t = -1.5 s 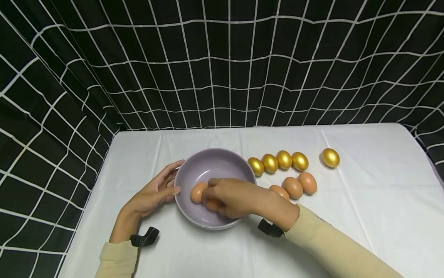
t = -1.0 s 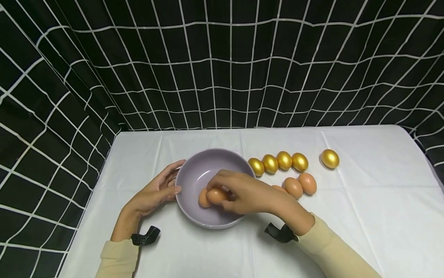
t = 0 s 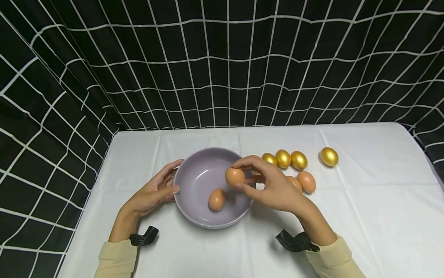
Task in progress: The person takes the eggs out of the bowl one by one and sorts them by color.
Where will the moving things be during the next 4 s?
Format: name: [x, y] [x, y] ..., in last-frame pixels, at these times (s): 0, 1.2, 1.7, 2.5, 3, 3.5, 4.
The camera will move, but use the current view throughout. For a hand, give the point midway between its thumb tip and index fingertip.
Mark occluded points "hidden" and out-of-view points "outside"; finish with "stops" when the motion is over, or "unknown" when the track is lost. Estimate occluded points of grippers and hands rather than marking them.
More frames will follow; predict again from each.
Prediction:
brown egg: [235, 177] [272, 162] [293, 160] [319, 163] [323, 169] [323, 173] [323, 176]
right hand: [244, 174] [278, 159] [295, 158] [318, 158] [321, 163] [318, 166] [319, 170]

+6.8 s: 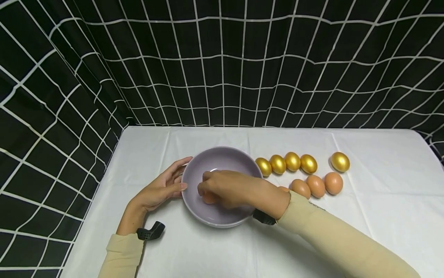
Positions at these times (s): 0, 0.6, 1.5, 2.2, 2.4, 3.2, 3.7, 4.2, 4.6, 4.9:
brown egg: [210, 195] [210, 195] [208, 193] [211, 182] [217, 178] [244, 171] [256, 170] [267, 168] [292, 162] [303, 162]
right hand: [218, 193] [218, 192] [215, 191] [219, 178] [225, 175] [251, 169] [261, 167] [273, 164] [294, 159] [305, 159]

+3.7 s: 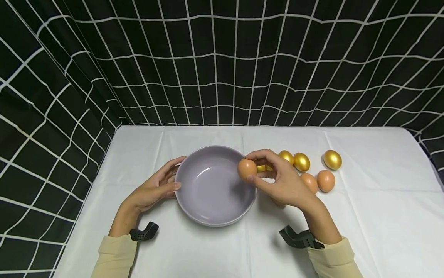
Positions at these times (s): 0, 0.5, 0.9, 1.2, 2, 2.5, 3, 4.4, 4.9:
brown egg: [248, 169] [259, 166] [283, 160] [295, 160] [324, 159] [339, 161] [346, 166] [344, 178] [342, 180]
right hand: [255, 166] [266, 163] [287, 158] [298, 157] [324, 155] [337, 156] [343, 160] [339, 171] [338, 173]

